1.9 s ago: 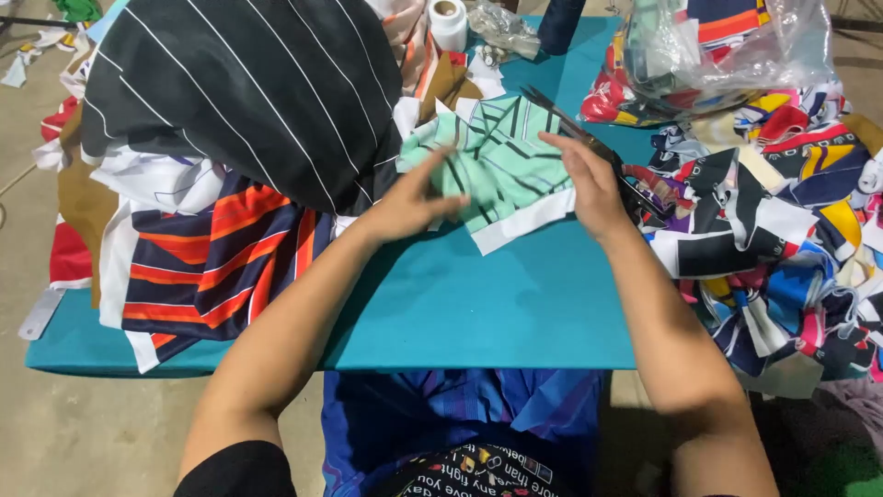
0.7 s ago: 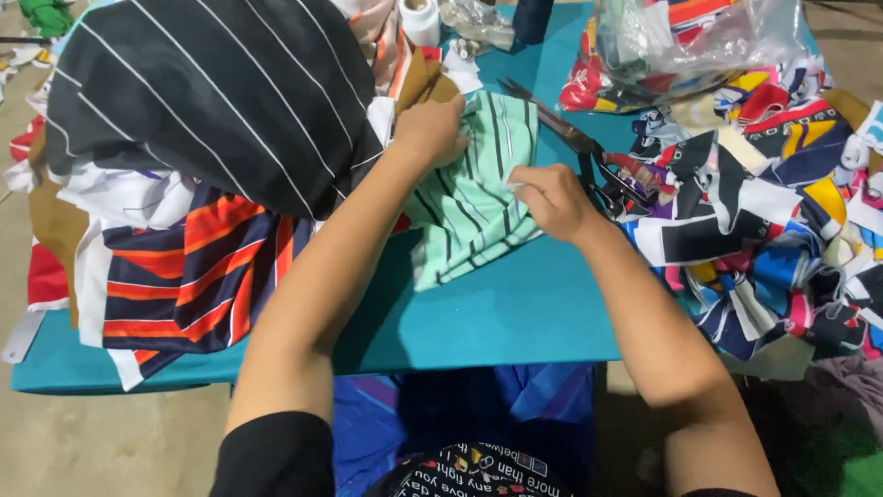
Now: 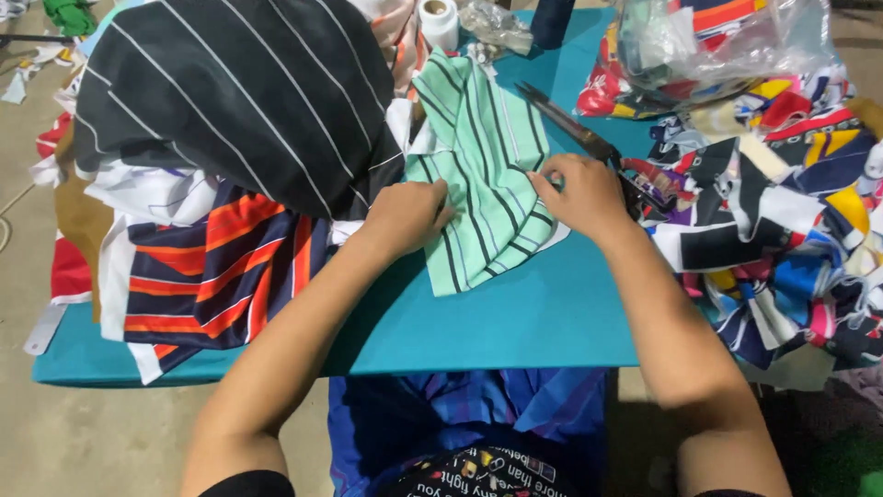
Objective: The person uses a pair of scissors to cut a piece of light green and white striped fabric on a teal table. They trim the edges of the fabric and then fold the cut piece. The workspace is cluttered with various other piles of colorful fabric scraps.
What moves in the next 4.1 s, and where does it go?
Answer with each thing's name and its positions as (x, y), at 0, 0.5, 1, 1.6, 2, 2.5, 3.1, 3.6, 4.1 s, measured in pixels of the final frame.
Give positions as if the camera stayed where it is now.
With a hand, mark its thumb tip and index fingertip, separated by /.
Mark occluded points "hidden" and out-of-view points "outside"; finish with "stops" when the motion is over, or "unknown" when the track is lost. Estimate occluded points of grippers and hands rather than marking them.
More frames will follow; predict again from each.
light green striped fabric: (480, 173) (481, 173) (490, 161) (487, 160) (491, 163) (485, 166) (466, 142) stops
large black tailor's scissors: (596, 145) (596, 145) (596, 145) (584, 137) (592, 145) (557, 123) (436, 175) (448, 177) (450, 178)
left hand: (449, 213)/(434, 210) (446, 201)/(454, 163) (443, 206)/(471, 193) (435, 190)/(452, 148) (435, 181)/(435, 152) (466, 197)/(466, 194) (434, 163)/(460, 198) (435, 161)/(464, 198) (432, 162)/(465, 210)
right hand: (534, 180)/(543, 174) (566, 143)/(557, 157) (549, 163)/(541, 141) (580, 150)/(582, 115) (585, 156)/(601, 141) (557, 136)/(567, 110) (495, 207)/(509, 154) (563, 188)/(537, 164) (502, 229)/(477, 159)

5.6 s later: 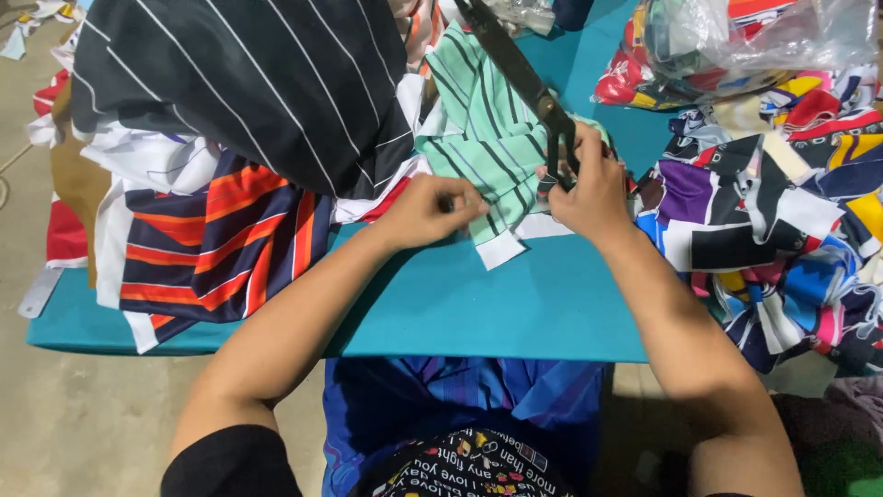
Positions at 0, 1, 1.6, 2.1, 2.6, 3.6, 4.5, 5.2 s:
light green striped fabric: (491, 141) (499, 167) (515, 171) (513, 175) (523, 174) (506, 139) (504, 144) (500, 122)
large black tailor's scissors: (549, 110) (577, 108) (592, 99) (569, 105) (575, 106) (612, 96) (562, 118) (563, 113)
left hand: (484, 210)/(483, 215) (507, 98)/(507, 72) (562, 62)/(577, 7) (471, 96)/(480, 127) (391, 149)/(406, 136) (415, 30)/outside (506, 163)/(492, 121) (466, 148)/(448, 152)
right hand: (556, 171)/(566, 128) (567, 170)/(575, 130) (560, 160)/(585, 131) (563, 173)/(575, 128) (546, 166)/(573, 133) (588, 156)/(613, 115) (556, 178)/(581, 135) (552, 176)/(583, 140)

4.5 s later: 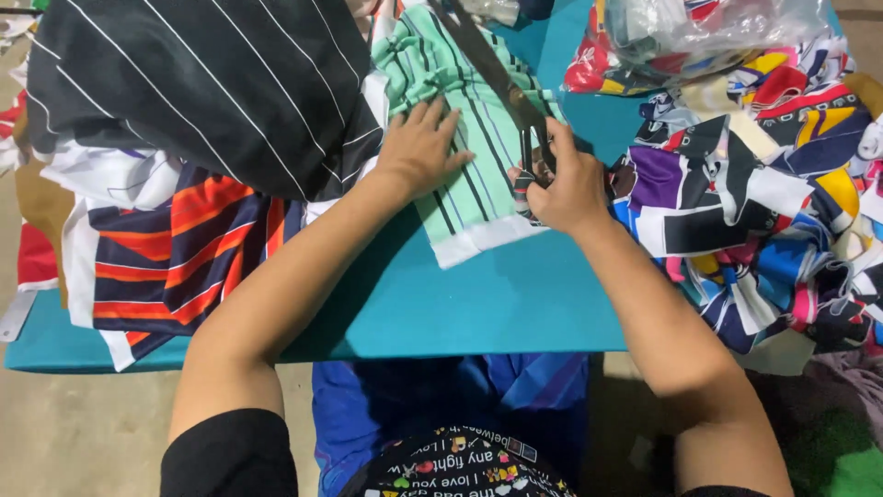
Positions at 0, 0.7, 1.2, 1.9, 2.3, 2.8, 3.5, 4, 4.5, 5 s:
light green striped fabric: (469, 138) (460, 116) (440, 120) (446, 112) (454, 111) (442, 106) (446, 105) (446, 104) (447, 101) (454, 99)
large black tailor's scissors: (523, 109) (522, 104) (524, 101) (516, 106) (551, 87) (527, 100) (533, 108) (532, 105) (530, 102) (539, 112)
left hand: (473, 158)/(457, 115) (429, 144)/(413, 150) (444, 166)/(467, 146) (423, 158)/(454, 153) (422, 171)/(458, 159) (425, 159)/(456, 151) (427, 165)/(456, 161) (427, 167)/(452, 164) (426, 171)/(453, 168) (428, 163)/(453, 161)
right hand: (521, 170)/(542, 126) (517, 169)/(543, 131) (517, 167)/(543, 130) (519, 175)/(528, 131) (546, 158)/(554, 118) (531, 114)/(500, 117) (520, 119)/(516, 126) (520, 118)/(514, 128) (517, 114)/(514, 127) (522, 120)/(520, 132)

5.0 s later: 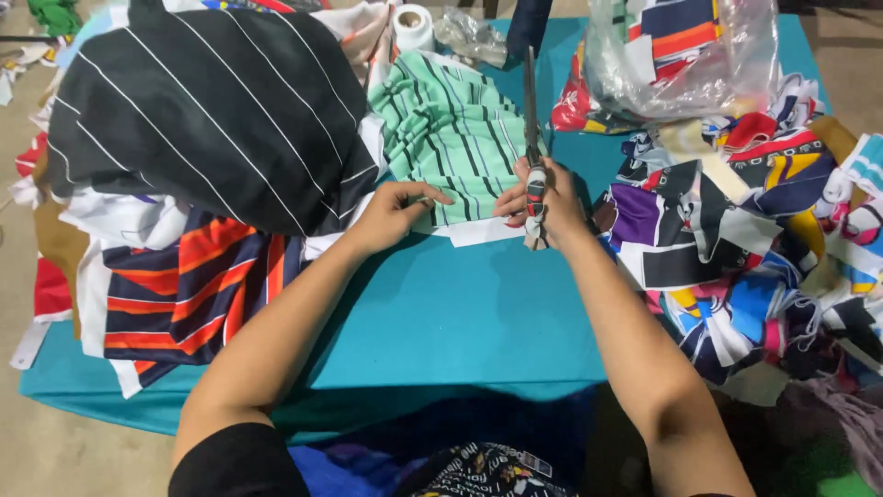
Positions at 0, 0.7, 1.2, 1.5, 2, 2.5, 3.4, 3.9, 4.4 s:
light green striped fabric: (453, 144) (445, 151) (450, 149) (448, 152) (461, 163) stops
large black tailor's scissors: (533, 152) (527, 155) (520, 160) (519, 164) (509, 281) (491, 304) (468, 278) (464, 291) (469, 282)
left hand: (429, 200)/(452, 200) (420, 208)/(451, 206) (427, 204)/(456, 205) (433, 200)/(459, 192) (431, 205)/(441, 171) (441, 204)/(440, 160) (442, 224)/(428, 145) (434, 199)/(434, 155) (445, 226)/(432, 148)
right hand: (517, 160)/(516, 168) (512, 162)/(512, 165) (497, 170)/(514, 161) (495, 188)/(512, 174) (527, 282)/(499, 325) (500, 301)/(484, 352) (475, 328)/(463, 302) (463, 344)/(457, 310) (472, 334)/(464, 304)

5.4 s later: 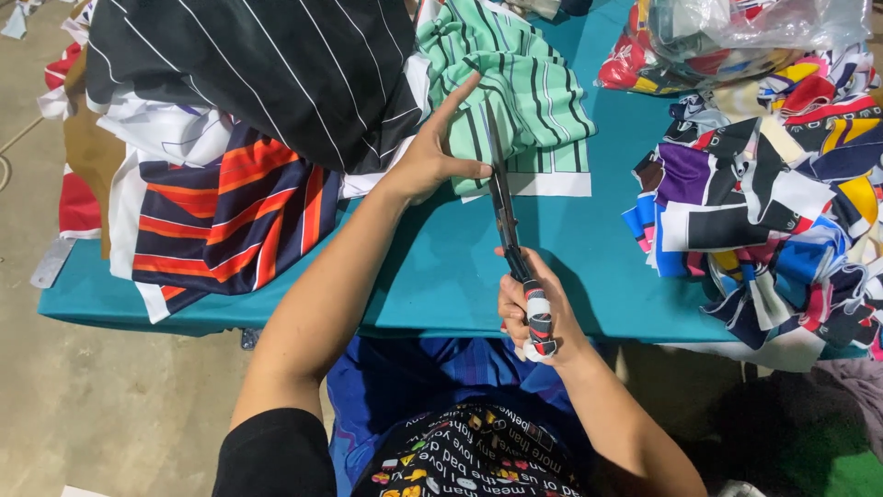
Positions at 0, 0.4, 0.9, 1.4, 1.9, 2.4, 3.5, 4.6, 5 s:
left hand: (490, 172)/(479, 77) (490, 172)/(483, 86) (483, 151)/(484, 89) (488, 158)/(485, 86) (487, 167)/(486, 87) (482, 147)/(482, 89) (481, 164)/(486, 85) (488, 149)/(483, 84) (485, 165)/(485, 89)

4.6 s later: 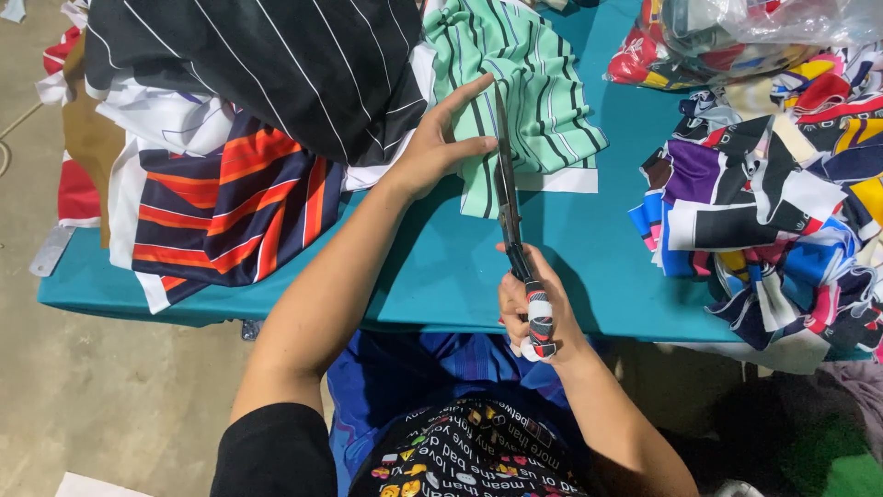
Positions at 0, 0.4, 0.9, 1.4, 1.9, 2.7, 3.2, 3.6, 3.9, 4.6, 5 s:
left hand: (496, 143)/(492, 76) (492, 159)/(495, 81) (487, 136)/(488, 78) (491, 160)/(493, 78) (490, 155)/(489, 72) (486, 161)/(491, 77) (480, 137)/(486, 80) (479, 142)/(482, 73) (485, 157)/(490, 75) (476, 122)/(478, 79) (482, 149)/(486, 74)

